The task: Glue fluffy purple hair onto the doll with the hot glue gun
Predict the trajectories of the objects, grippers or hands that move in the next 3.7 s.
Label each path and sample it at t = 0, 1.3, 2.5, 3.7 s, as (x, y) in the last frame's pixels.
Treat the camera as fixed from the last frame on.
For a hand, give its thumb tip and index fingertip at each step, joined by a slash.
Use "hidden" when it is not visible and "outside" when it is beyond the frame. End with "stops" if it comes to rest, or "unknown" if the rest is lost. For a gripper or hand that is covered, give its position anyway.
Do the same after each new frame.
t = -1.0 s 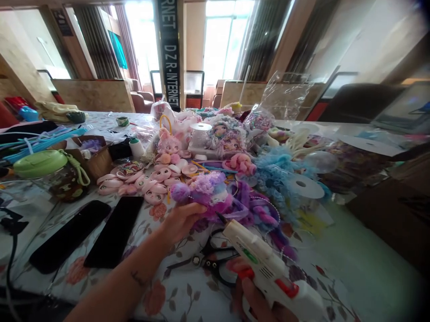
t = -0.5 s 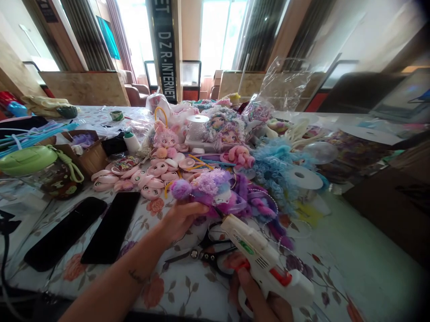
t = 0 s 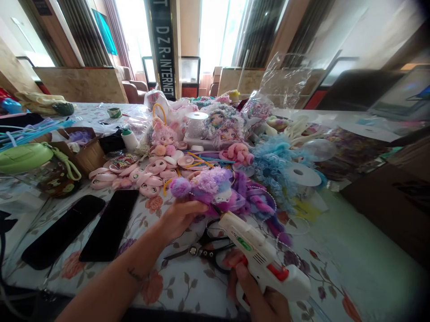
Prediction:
right hand: (235, 261)/(233, 279) (234, 262)/(230, 276) (237, 260)/(232, 268) (236, 260)/(232, 267)

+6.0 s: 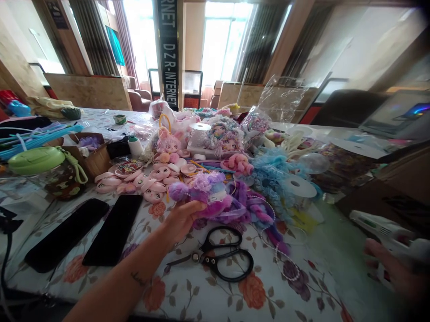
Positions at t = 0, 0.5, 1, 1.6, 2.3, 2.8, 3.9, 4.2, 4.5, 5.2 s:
fluffy purple doll: (205, 193) (204, 194) (206, 194) (217, 202) (218, 204) stops
white hot glue gun: hidden (382, 228) (369, 227) stops
left hand: (207, 204)/(204, 203) (205, 203)/(204, 204) (206, 203)/(205, 202) (218, 208)/(221, 195) (217, 214)/(219, 199) (217, 214)/(217, 196) (214, 212)/(213, 193) (214, 212)/(215, 194) (215, 212)/(214, 195) (216, 214)/(214, 200)

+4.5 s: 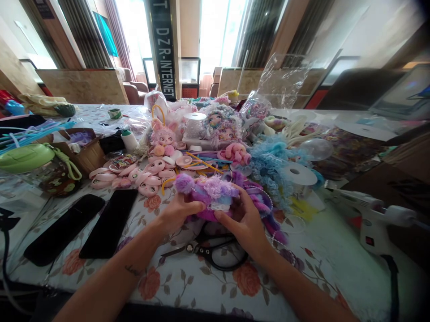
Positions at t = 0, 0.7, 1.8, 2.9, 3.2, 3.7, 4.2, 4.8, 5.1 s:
left hand: (208, 203)/(209, 186) (209, 205)/(208, 191) (217, 211)/(215, 191) (221, 218)/(217, 191) (218, 209)/(211, 180) (218, 212)/(216, 190) (206, 187)/(206, 186) (212, 199)/(206, 184) (209, 201)/(203, 181)
right hand: (215, 208)/(226, 184) (215, 210)/(225, 186) (216, 203)/(223, 187) (210, 206)/(218, 180) (212, 213)/(218, 179) (219, 198)/(219, 182) (210, 207)/(215, 186) (212, 209)/(222, 215) (215, 210)/(222, 226)

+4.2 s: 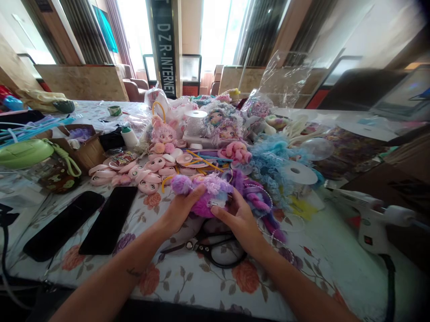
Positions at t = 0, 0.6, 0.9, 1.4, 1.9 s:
fluffy purple doll: (208, 194) (204, 191) (203, 193) (199, 194) (198, 194)
left hand: (206, 185)/(206, 185) (212, 197)/(206, 182) (209, 199)/(203, 178) stops
right hand: (210, 205)/(215, 184) (212, 207)/(222, 213) (215, 208)/(222, 224) (213, 207)/(218, 219) (215, 204)/(222, 218)

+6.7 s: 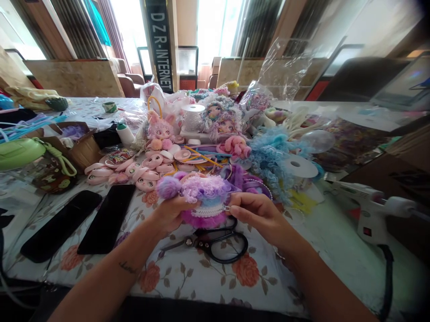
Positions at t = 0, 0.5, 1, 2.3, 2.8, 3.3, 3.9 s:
fluffy purple doll: (203, 199) (201, 195) (197, 191) (203, 193) (203, 193) (199, 195) (189, 183)
right hand: (228, 206)/(239, 220) (218, 212)/(227, 224) (209, 211)/(218, 224) (244, 189)/(241, 194) (232, 213)/(230, 188) (208, 223)/(202, 195) (216, 235)/(209, 208)

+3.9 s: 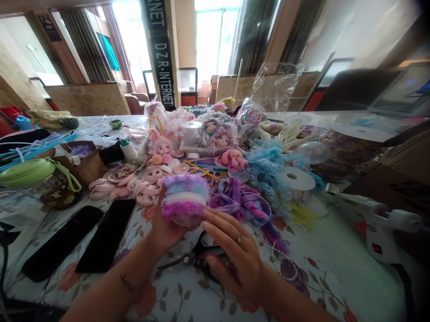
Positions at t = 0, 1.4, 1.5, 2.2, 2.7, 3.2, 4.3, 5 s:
fluffy purple doll: (184, 199) (194, 195) (191, 195) (199, 198) (200, 202) (202, 203) (206, 208) (209, 202)
left hand: (174, 184)/(192, 186) (186, 190)/(196, 190) (180, 187)/(193, 186) (182, 187)/(204, 190) (187, 192)/(208, 193) (188, 193)/(211, 197) (198, 198)/(215, 202) (201, 200)/(204, 198)
right hand: (209, 252)/(201, 224) (190, 239)/(186, 207) (199, 224)/(204, 192) (220, 211)/(223, 182) (210, 220)/(214, 186) (207, 230)/(206, 197) (217, 236)/(207, 205) (217, 205)/(223, 187)

